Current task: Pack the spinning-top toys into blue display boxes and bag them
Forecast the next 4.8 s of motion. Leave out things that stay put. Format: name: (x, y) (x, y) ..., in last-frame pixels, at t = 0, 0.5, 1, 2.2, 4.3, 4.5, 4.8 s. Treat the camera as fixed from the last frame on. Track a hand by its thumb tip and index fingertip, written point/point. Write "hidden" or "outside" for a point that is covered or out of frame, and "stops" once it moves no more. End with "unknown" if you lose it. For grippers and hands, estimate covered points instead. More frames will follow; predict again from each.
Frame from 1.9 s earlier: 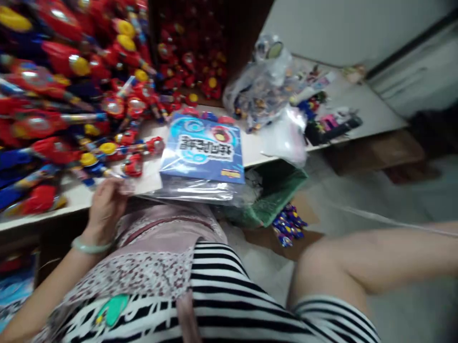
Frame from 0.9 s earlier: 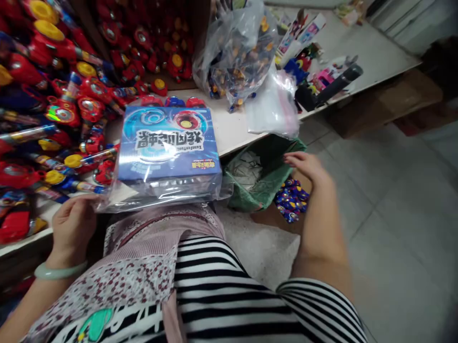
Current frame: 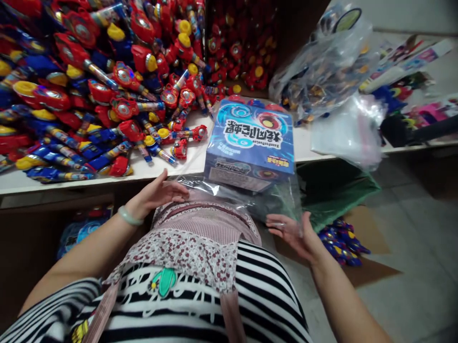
filled blue display box: (250, 145) (250, 145) (250, 145) (250, 145) (246, 134) stops
clear plastic bag: (240, 193) (245, 194) (245, 191) (245, 191) (240, 166) stops
left hand: (167, 167)/(182, 187) (176, 168)/(178, 171) (176, 167)/(182, 171) (166, 180)/(179, 185) (206, 154)/(206, 154) (212, 143)/(209, 145) unknown
right hand: (310, 213)/(275, 219) (284, 204)/(284, 204) (287, 206)/(280, 198) (280, 214)/(281, 189) (263, 168)/(265, 167) (266, 159)/(266, 155) (266, 153)/(265, 148)

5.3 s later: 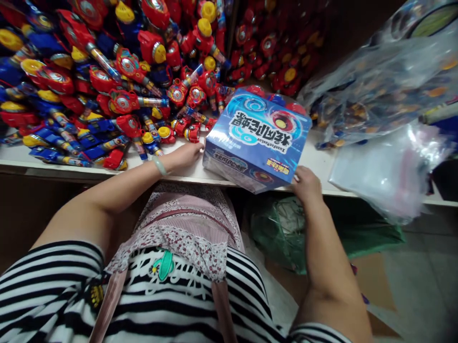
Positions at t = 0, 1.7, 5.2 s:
clear plastic bag: (247, 171) outside hidden
left hand: (196, 156)/(201, 156) outside unknown
right hand: (288, 174)/(285, 174) (120, 235)/(91, 206) unknown

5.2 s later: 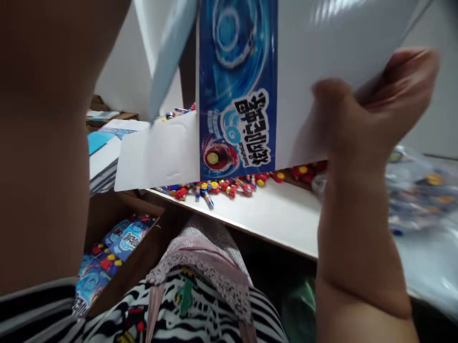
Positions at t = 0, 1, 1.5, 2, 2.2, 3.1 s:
blue display box with white interior: (243, 105) (324, 239) (323, 238) (316, 237) (319, 234) (295, 220)
right hand: (322, 83)/(358, 69) (349, 208)/(342, 218) outside (355, 245)/(345, 236) outside (302, 216)/(346, 200)

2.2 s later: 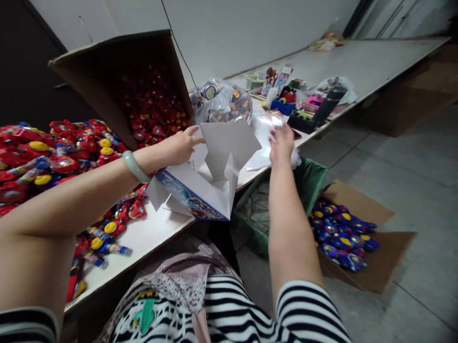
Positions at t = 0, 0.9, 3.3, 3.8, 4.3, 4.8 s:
blue display box with white interior: (204, 176) (195, 180) (163, 170) stops
turquoise cardboard insert: hidden hidden (175, 172) (156, 169) (158, 173) (173, 183)
left hand: (191, 151)/(203, 144) (184, 199)/(186, 178) unknown
right hand: (272, 130)/(269, 126) (202, 172)/(213, 144) (216, 161)/(212, 159) (193, 157)/(192, 152) (185, 149)/(186, 139) (188, 156)/(194, 155)

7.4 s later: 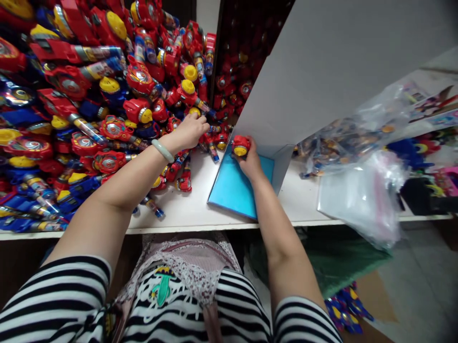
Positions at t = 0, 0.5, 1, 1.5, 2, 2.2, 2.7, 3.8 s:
red spinning-top toy: (199, 124) (225, 146) (247, 162) (250, 165) (240, 161) stops
red spinning-top toy: hidden hidden hidden hidden (170, 174) (174, 178) (251, 187) (232, 181)
red spinning-top toy: (185, 180) (185, 180) (185, 180) (185, 180) (185, 180) (185, 180) (189, 181) (225, 216)
left hand: (196, 135)/(204, 135) (205, 139)/(208, 131) (182, 168)/(176, 152) (179, 170)/(180, 151) (166, 163)/(172, 155) (169, 170)/(180, 162) (193, 186)/(188, 166) (205, 190)/(205, 187)
right hand: (235, 157)/(247, 136) (223, 157)/(220, 131) (233, 165)/(256, 153) (236, 167)/(256, 155) (231, 170)/(245, 152) (214, 189)/(218, 170) (243, 189)/(265, 178) (222, 216)/(237, 192)

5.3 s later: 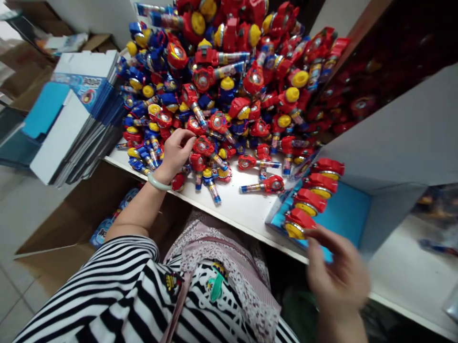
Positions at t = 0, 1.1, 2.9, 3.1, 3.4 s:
blue spinning-top toy: hidden (246, 135) (397, 193) (399, 198) (405, 197)
blue spinning-top toy: hidden hidden (237, 104) (245, 108) (276, 152)
left hand: (198, 140)/(198, 141) (233, 136)/(240, 125) (239, 97)/(236, 86) (252, 95)/(250, 85) (273, 115)/(270, 109)
right hand: (282, 226)/(282, 212) (246, 131)/(250, 129) (389, 208)/(419, 186) (386, 205)/(416, 185) (395, 207)/(417, 185)

